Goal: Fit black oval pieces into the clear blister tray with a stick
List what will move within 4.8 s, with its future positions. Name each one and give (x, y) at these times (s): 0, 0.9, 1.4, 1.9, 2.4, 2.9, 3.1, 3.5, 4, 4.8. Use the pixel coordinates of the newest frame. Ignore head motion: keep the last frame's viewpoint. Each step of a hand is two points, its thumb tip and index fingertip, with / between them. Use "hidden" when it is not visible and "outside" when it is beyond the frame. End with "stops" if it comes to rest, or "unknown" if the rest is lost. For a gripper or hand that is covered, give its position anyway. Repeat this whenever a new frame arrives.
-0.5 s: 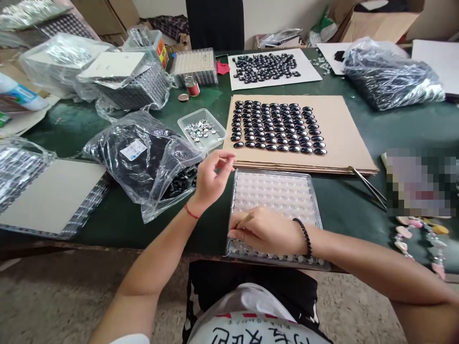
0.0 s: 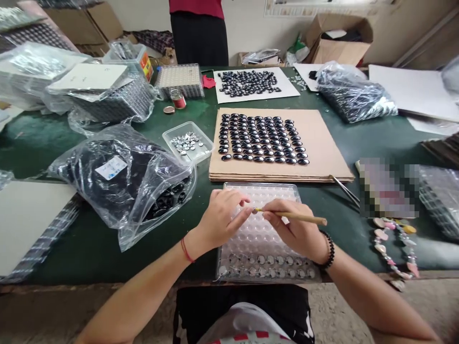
wooden stick with yellow tip: (291, 215) (308, 216) (318, 221) (301, 211) (298, 209) (295, 211) (298, 205) (308, 192) (321, 206) (308, 214)
black oval piece: hidden hidden hidden hidden hidden (196, 182) (219, 186) (244, 190) (249, 201) (255, 205)
left hand: (252, 209)/(251, 207) (249, 203)/(249, 199) (217, 166)/(213, 156) (189, 193)/(183, 185) (183, 183)/(178, 181) (198, 176)/(197, 180) (231, 173)/(231, 172) (253, 178)/(254, 179) (263, 202)/(262, 200) (268, 212)/(261, 202)
right hand: (265, 214)/(264, 215) (275, 213)/(275, 214) (284, 215)/(282, 217) (284, 210)/(279, 212) (283, 209)/(282, 214) (283, 211)/(283, 214) (286, 204)/(285, 209) (294, 190)/(287, 195) (298, 201)/(290, 205) (291, 211)/(280, 214)

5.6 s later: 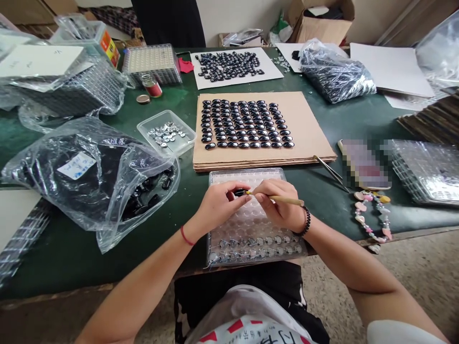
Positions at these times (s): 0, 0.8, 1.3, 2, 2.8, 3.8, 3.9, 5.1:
wooden stick with yellow tip: (277, 198) (260, 171) (301, 93) (276, 90) (246, 240) (254, 192) (257, 188) (293, 178)
black oval piece: (240, 192) (241, 192) (285, 109) (272, 101) hidden hidden hidden hidden
black oval piece: hidden hidden hidden (244, 201) (229, 182) (226, 192) (226, 190) (207, 179)
left hand: (251, 197)/(251, 190) (253, 197)/(251, 188) (237, 192)/(237, 174) (250, 200)/(254, 195) (231, 175)/(237, 179) (240, 190)/(239, 192) (237, 187)/(236, 191) (224, 175)/(218, 179)
right hand: (257, 196)/(255, 202) (246, 192)/(246, 184) (281, 111)/(281, 109) (271, 101)/(273, 102) (234, 253)/(233, 259) (243, 194)/(243, 195) (244, 191)/(244, 193) (272, 177)/(265, 184)

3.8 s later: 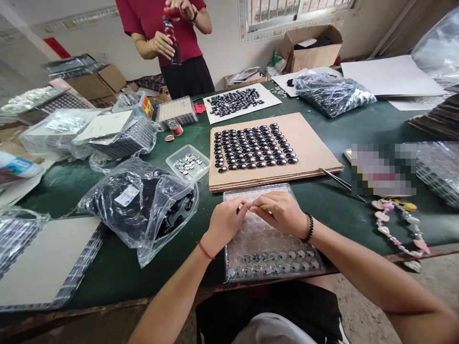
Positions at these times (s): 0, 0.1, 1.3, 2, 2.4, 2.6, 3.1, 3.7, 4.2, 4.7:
wooden stick with yellow tip: (263, 207) (266, 204) (293, 192) (272, 208) (272, 209) (272, 208) (260, 190) (315, 153) (307, 152) hidden
black oval piece: (239, 208) (239, 207) (222, 198) (246, 207) (245, 208) (243, 207) (245, 210) (305, 153) (303, 158) (304, 160)
left hand: (251, 206)/(251, 208) (249, 204)/(248, 207) (236, 193)/(232, 198) (258, 212)/(256, 203) (258, 210)/(257, 204) (256, 208)/(255, 205) (258, 213)/(259, 202) (187, 205)/(184, 202) (187, 206)/(187, 203) (189, 207)/(187, 206)
right hand: (253, 210)/(254, 210) (254, 207)/(255, 208) (275, 193)/(270, 199) (258, 208)/(257, 211) (257, 209)/(257, 213) (255, 209)/(255, 214) (251, 206)/(248, 202) (308, 152)/(308, 151) (306, 156)/(302, 157) unknown

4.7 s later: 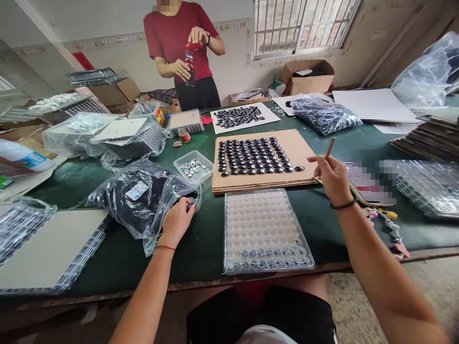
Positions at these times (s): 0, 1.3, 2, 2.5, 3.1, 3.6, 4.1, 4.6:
wooden stick with yellow tip: hidden (280, 173) (277, 183) (276, 185) (267, 191) (273, 190) (277, 191) (287, 177)
black oval piece: (189, 205) hidden hidden hidden hidden hidden hidden (232, 196)
left hand: (193, 205)/(190, 204) (246, 184)/(250, 185) (249, 194)/(250, 191) (253, 196)/(259, 197) (257, 202)/(253, 212) (257, 201)/(250, 205) (249, 193)/(249, 191) (243, 190)/(242, 188)

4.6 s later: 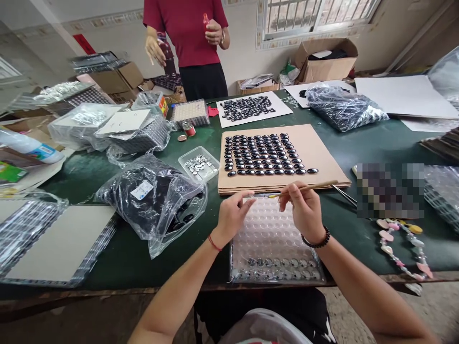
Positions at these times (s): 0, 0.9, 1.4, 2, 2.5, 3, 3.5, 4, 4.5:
wooden stick with yellow tip: (303, 189) (282, 209) (283, 208) (287, 209) (286, 209) (295, 204) (296, 207) (287, 206) (283, 210)
black oval piece: (240, 203) hidden hidden hidden (241, 205) (245, 211) (251, 207) (255, 207) (255, 208)
left hand: (252, 197)/(251, 193) (255, 197)/(255, 207) (254, 198)/(255, 207) (256, 201)/(259, 208) (254, 202)/(251, 209) (253, 205)/(249, 199) (262, 206)/(258, 208) (265, 211)/(264, 203) (265, 211)/(265, 204)
right hand: (291, 188)/(282, 194) (267, 206)/(262, 209) (267, 206)/(262, 208) (269, 207)/(265, 210) (266, 209)/(265, 212) (273, 201)/(272, 206) (275, 203)/(273, 208) (268, 207)/(265, 211) (266, 208)/(264, 213)

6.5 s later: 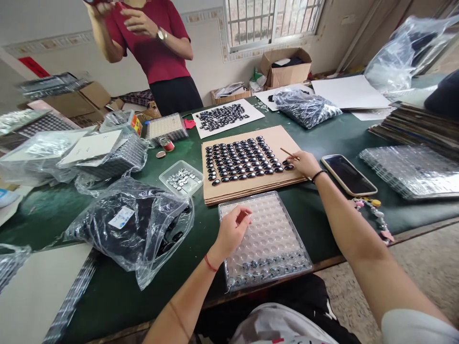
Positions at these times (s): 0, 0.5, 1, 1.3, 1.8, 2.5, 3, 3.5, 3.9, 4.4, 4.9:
wooden stick with yellow tip: (290, 154) (298, 148) (249, 246) (252, 225) (263, 206) (274, 203) (279, 200) (278, 209) (274, 210) stops
left hand: (250, 216)/(252, 215) (245, 211)/(247, 208) (241, 209)/(243, 205) (240, 208)/(242, 202) (242, 209)/(241, 219) (247, 213)/(246, 205) (213, 198)/(214, 188) (181, 233)/(175, 226) (178, 227)/(181, 226) (161, 224)/(168, 224) (204, 201)/(210, 200)
right hand: (289, 159)/(287, 158) (292, 149)/(290, 152) (242, 265)/(251, 268) (241, 238)/(245, 247) (249, 211)/(251, 216) (256, 205)/(255, 209) (260, 203)/(257, 208) (257, 212)/(255, 216) stops

